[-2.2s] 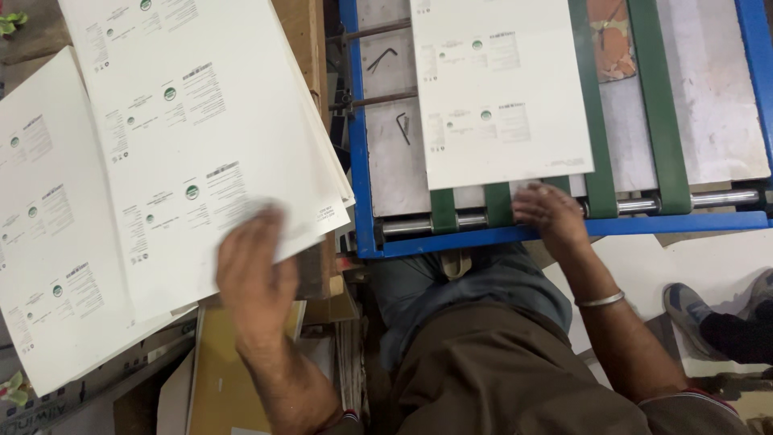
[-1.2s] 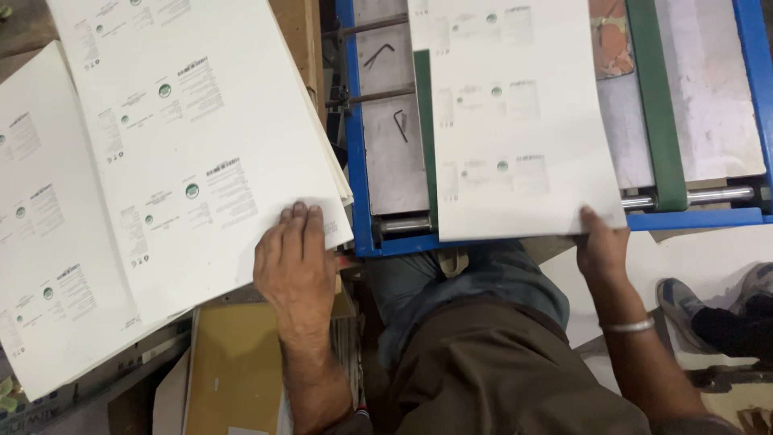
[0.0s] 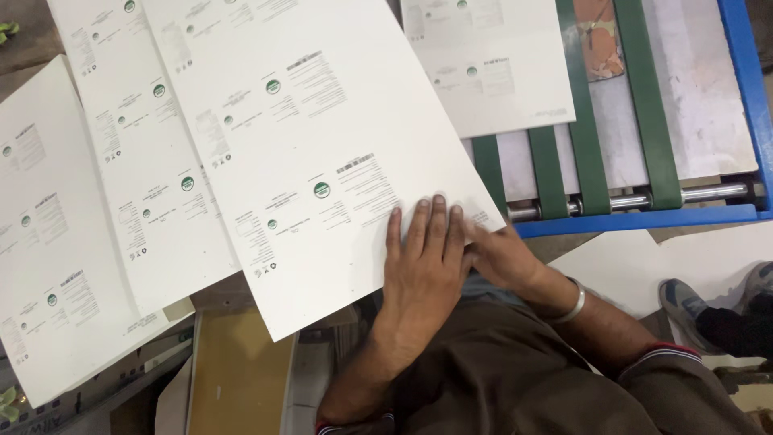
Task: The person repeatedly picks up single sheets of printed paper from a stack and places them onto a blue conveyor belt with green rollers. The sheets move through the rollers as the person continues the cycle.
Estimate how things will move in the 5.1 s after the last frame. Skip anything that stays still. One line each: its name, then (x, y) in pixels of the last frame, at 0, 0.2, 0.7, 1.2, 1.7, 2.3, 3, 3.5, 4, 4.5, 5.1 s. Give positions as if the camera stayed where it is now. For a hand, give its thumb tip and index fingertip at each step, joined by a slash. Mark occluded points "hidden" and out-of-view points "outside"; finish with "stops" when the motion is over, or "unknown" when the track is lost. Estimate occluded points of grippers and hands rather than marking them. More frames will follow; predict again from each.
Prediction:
white printed sheet: (308, 127) (371, 107) (511, 105) (497, 89) (480, 52) hidden hidden hidden hidden hidden hidden
white printed sheet: (145, 151) (145, 151) (194, 126) (197, 132) (244, 128) (510, 75) (501, 98) (488, 52) (488, 52) hidden hidden
white printed sheet: hidden hidden hidden hidden (110, 180) (185, 129) (206, 134) (202, 131) (440, 89) (508, 125) (496, 70)
left hand: (465, 254)/(448, 209) (406, 244)/(375, 200) (321, 239)/(310, 203) (333, 252)/(319, 217) (359, 242)/(345, 205) (318, 242)/(304, 204) (324, 245)/(312, 217) (315, 248)/(302, 214) (370, 236)/(337, 204) (335, 230)/(305, 202) (322, 240)/(301, 204)
right hand: (469, 223)/(451, 203) (531, 177)/(524, 166) (596, 210)/(601, 196) (578, 185)/(584, 179) (477, 217)/(455, 202) (583, 167)/(601, 155) (567, 200)/(578, 186) (490, 207)/(475, 198) (549, 168)/(551, 158) (582, 234)/(587, 224) (545, 178)/(535, 177)

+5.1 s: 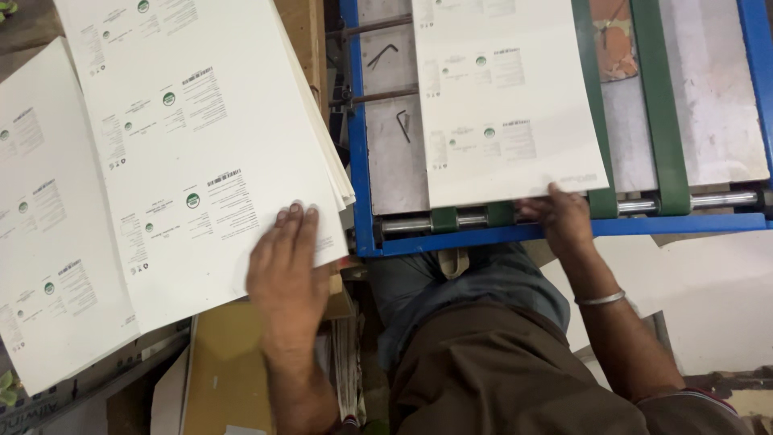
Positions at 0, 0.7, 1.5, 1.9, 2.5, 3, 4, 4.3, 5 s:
white printed sheet: (505, 73) (525, 42) hidden hidden hidden hidden hidden hidden hidden
white printed sheet: (196, 133) (362, 115) (511, 117) (512, 65) (511, 35) hidden hidden hidden hidden
white printed sheet: hidden (178, 134) (198, 121) (205, 119) (337, 113) (530, 83) (499, 46) (499, 46) hidden
white printed sheet: hidden hidden hidden hidden (147, 134) (192, 112) (193, 127) (292, 138) (519, 106)
white printed sheet: hidden hidden hidden hidden hidden hidden hidden (134, 161) (197, 120)
left hand: (326, 246)/(305, 210) (401, 244)/(351, 194) (313, 222)/(297, 208) (309, 234)/(302, 207) (460, 264)/(450, 214) (326, 227)/(311, 193) (307, 235)/(288, 211) (465, 262)/(449, 216) (327, 234)/(312, 207)
right hand: (552, 184)/(541, 182) (536, 193)/(531, 180) (599, 229)/(601, 217) (571, 168)/(562, 168) (476, 224)/(458, 197) (592, 188)/(601, 171) (509, 198)/(492, 190) (469, 219)/(449, 206) (605, 217)/(610, 203)

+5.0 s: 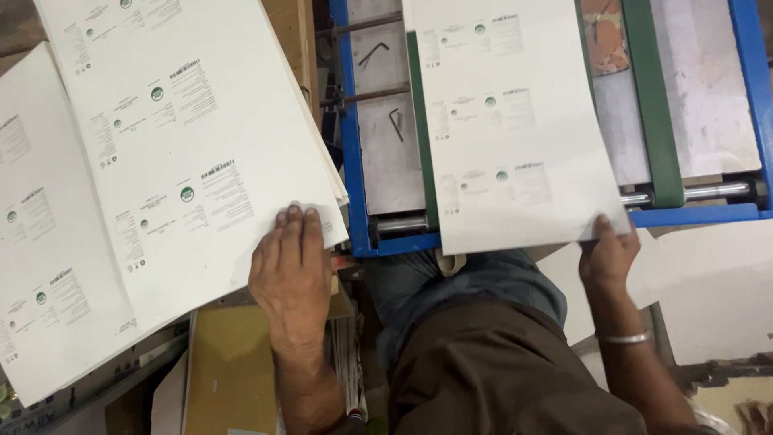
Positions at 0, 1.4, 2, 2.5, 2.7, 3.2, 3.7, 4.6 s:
white printed sheet: (187, 127) (469, 76) (501, 123) (498, 60) (493, 41) (494, 26) hidden hidden
white printed sheet: hidden (187, 120) (193, 133) (193, 131) (191, 137) (293, 125) (521, 80) (489, 45)
white printed sheet: hidden hidden hidden hidden hidden (130, 164) (188, 123) (186, 132)
left hand: (322, 239)/(307, 212) (362, 241)/(337, 205) (321, 247)/(313, 221) (321, 253)/(306, 219) (319, 252)/(302, 217) (422, 249)/(413, 208) (322, 232)/(311, 200) (313, 242)/(301, 209)
right hand: (601, 215)/(605, 201) (554, 172)/(557, 166) (577, 235)/(575, 227) (555, 153)/(559, 147) (550, 122)/(543, 121) (463, 231)/(436, 212) (588, 183)/(601, 166) (494, 197)/(475, 190)

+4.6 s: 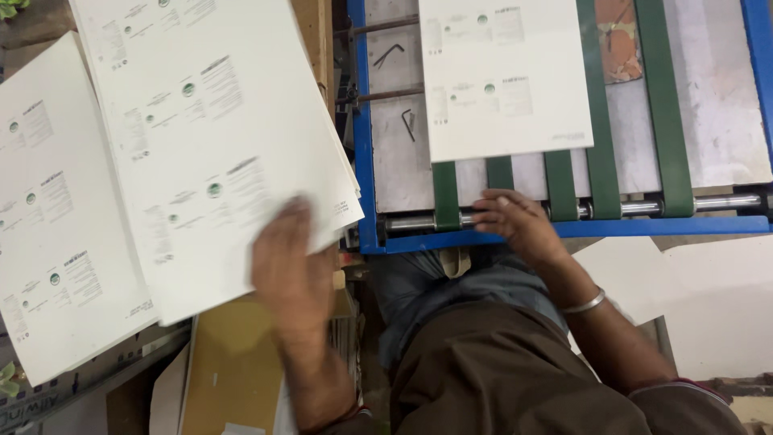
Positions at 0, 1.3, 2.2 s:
white printed sheet: (211, 123) (514, 107) (515, 41)
white printed sheet: hidden (217, 124) (336, 119)
left hand: (325, 236)/(315, 203) (339, 232)/(318, 203) (467, 267)/(450, 215)
right hand: (503, 200)/(485, 193) (592, 214)/(596, 203) (469, 235)/(451, 208)

